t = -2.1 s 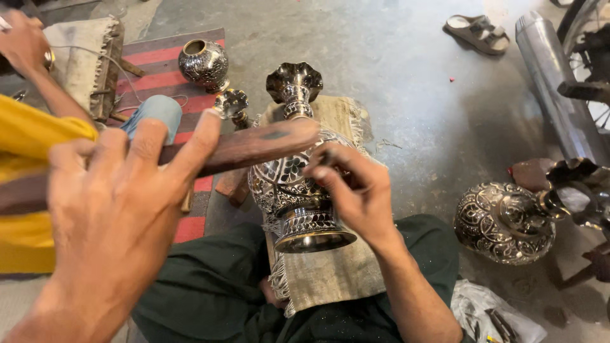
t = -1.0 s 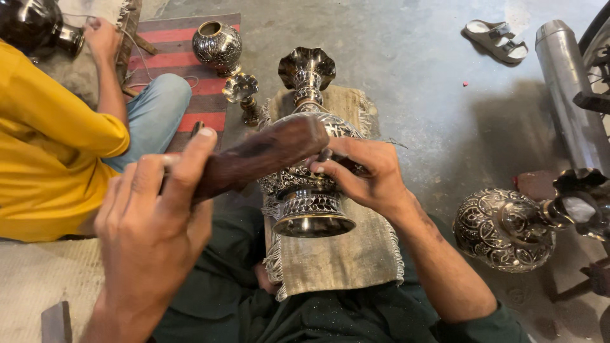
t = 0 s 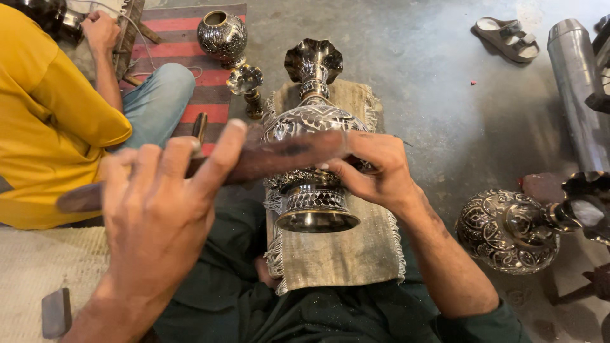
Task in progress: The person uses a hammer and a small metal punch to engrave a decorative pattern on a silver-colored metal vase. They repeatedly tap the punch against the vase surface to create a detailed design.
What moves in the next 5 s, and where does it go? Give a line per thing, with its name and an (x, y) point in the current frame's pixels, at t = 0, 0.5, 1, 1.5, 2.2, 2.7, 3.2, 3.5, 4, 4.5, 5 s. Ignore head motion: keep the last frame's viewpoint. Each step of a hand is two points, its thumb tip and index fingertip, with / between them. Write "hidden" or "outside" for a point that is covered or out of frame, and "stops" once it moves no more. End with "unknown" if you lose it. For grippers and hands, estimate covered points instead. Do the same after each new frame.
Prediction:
dark wooden mallet stick: (210, 170) (200, 163) (212, 153) (222, 144) (183, 145) (218, 187) (223, 175) (238, 157) (217, 164) (185, 167) (220, 162)
small metal punch: hidden hidden hidden hidden (315, 146) (330, 141) (325, 155) hidden hidden hidden hidden
left hand: (208, 174)/(230, 122) (202, 165)/(231, 115) (208, 169)/(219, 107) (194, 158)/(219, 104) (184, 162)/(204, 103) (218, 225)/(200, 173) (210, 212)/(199, 145) (209, 187)/(211, 110) (201, 170)/(225, 119) (190, 162)/(219, 116) (203, 179)/(206, 115)
right hand: (327, 162)/(324, 145) (325, 164)/(321, 148) (323, 165)/(318, 152) (319, 161)/(316, 149) (318, 154)/(311, 134) (323, 158)/(319, 137) (320, 159)/(317, 142) (321, 160)/(322, 148) (322, 159)/(324, 147) (318, 159)/(316, 153) (321, 162)/(320, 151)

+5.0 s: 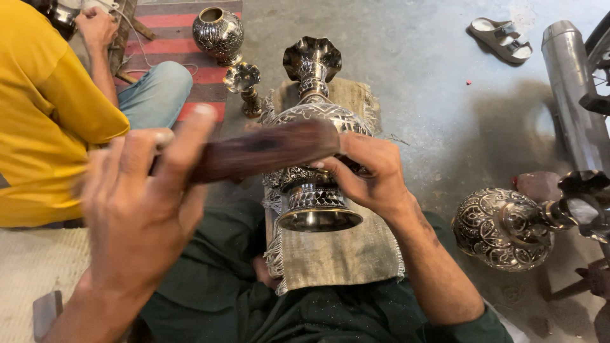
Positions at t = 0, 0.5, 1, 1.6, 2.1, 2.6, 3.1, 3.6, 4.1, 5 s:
dark wooden mallet stick: (219, 160) (222, 149) (190, 149) (182, 145) (202, 210) (207, 187) (227, 167) (226, 165) (211, 172) (210, 164)
small metal punch: hidden (323, 152) (321, 150) (312, 144) (320, 144) (317, 146) (313, 149) (315, 150) hidden hidden
left hand: (201, 177)/(206, 112) (195, 171)/(215, 113) (186, 163)/(208, 103) (177, 160)/(202, 104) (230, 244)/(210, 215) (210, 222)/(181, 167) (205, 197)/(207, 131) (198, 190)/(207, 135) (200, 183)/(206, 128) (196, 177)/(201, 123)
right hand: (320, 161)/(319, 149) (318, 160)/(316, 142) (318, 156)/(311, 135) (315, 153)/(309, 132) (321, 161)/(308, 142) (317, 160)/(306, 141) (316, 162)/(308, 148) (318, 164)/(311, 148) (319, 167)/(311, 153) (317, 166)/(309, 154)

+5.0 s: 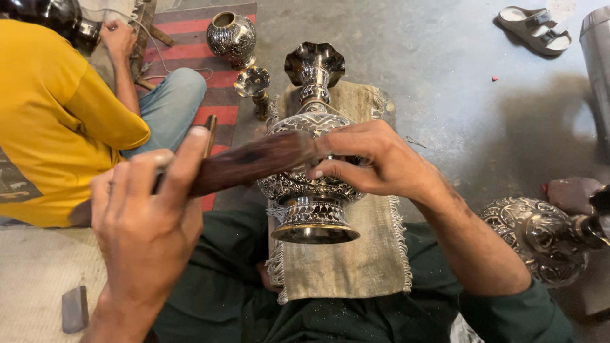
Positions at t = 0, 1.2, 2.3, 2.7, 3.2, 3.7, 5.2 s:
dark wooden mallet stick: (208, 175) (207, 164) (205, 185) (218, 191) (222, 187) (208, 183) (205, 175)
small metal punch: hidden (306, 147) (317, 168) (315, 169) hidden hidden (300, 162)
left hand: (197, 186)/(195, 135) (186, 194)/(194, 131) (208, 213)/(193, 158) (206, 212)/(201, 154) (196, 195)/(205, 152) (194, 190)/(204, 143) (185, 193)/(190, 141)
right hand: (319, 175)/(311, 162) (313, 160)/(300, 150) (324, 175)/(313, 165) (324, 177)/(314, 166) (324, 176)/(318, 169) (322, 178)/(319, 173) (314, 168)/(302, 164)

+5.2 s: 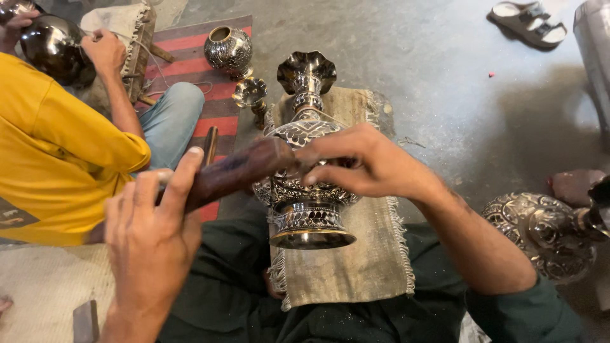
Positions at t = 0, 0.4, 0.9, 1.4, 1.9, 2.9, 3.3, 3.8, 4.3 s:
dark wooden mallet stick: (205, 187) (165, 233) (156, 257) (167, 243) (173, 236) (192, 216) (220, 176) (220, 158) (197, 156)
small metal punch: (297, 170) (436, 113) (434, 219) (440, 225) (449, 235) (326, 164) (323, 164) (326, 162) (323, 157)
left hand: (187, 205)/(189, 155) (175, 271)/(151, 218) (175, 274)/(153, 236) (189, 262)/(170, 229) (193, 262)/(176, 231) (218, 244)/(196, 201) (201, 208)/(201, 148) (201, 185)/(213, 109) (186, 186)/(201, 119)
right hand: (311, 174)/(299, 172) (440, 111)/(430, 114) (427, 218)/(436, 217) (417, 274)/(425, 266) (446, 244)/(440, 231) (319, 180)/(316, 163) (315, 177)/(309, 162) (313, 179)/(306, 160) (313, 169)/(308, 159)

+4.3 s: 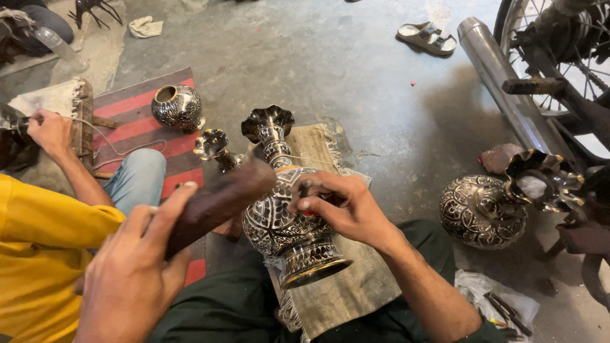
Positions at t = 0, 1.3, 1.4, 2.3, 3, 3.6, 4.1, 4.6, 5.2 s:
dark wooden mallet stick: (191, 221) (211, 200) (182, 211) (183, 208) (163, 216) (212, 296) (204, 292) (199, 280) (220, 264)
small metal punch: (305, 191) (294, 196) (294, 197) (293, 196) (296, 194) (287, 207) (283, 216) (282, 217) hidden
left hand: (185, 252)/(189, 187) (201, 232)/(196, 168) (186, 229)/(202, 171) (186, 221)/(198, 169) (172, 228)/(190, 177) (249, 315)/(222, 293) (231, 306)/(187, 280) (213, 291)/(171, 263) (208, 276)/(193, 244)
right hand: (300, 204)/(292, 197) (296, 208)/(290, 202) (297, 207)/(291, 203) (294, 207)/(285, 198) (297, 207)/(290, 203) (300, 219)/(279, 205) (301, 225)/(278, 213) (298, 226)/(276, 215) (299, 227)/(277, 218)

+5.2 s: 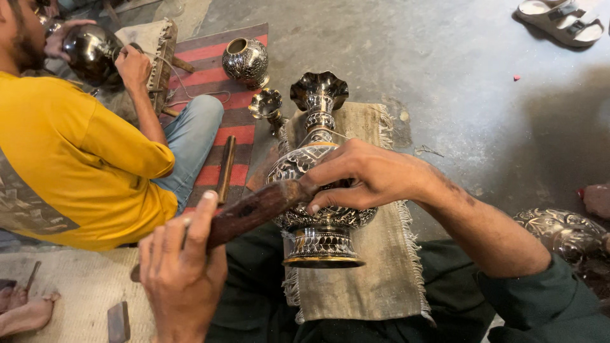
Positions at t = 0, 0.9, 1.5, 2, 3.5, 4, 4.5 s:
dark wooden mallet stick: (229, 225) (223, 221) (216, 219) (193, 209) (230, 182) (244, 167) (301, 160)
small metal punch: hidden hidden hidden (303, 189) hidden hidden (355, 200)
left hand: (218, 232)/(206, 198) (214, 228)/(201, 192) (209, 227)/(204, 184) (220, 229)/(180, 182) (227, 203)/(280, 138) (256, 177)/(319, 120) (258, 181)/(318, 115)
right hand: (315, 212)/(295, 196) (316, 214)/(296, 198) (317, 212)/(299, 199) (318, 198)/(297, 181) (350, 205)/(360, 191) (345, 201)/(348, 195) (344, 200)/(348, 190)

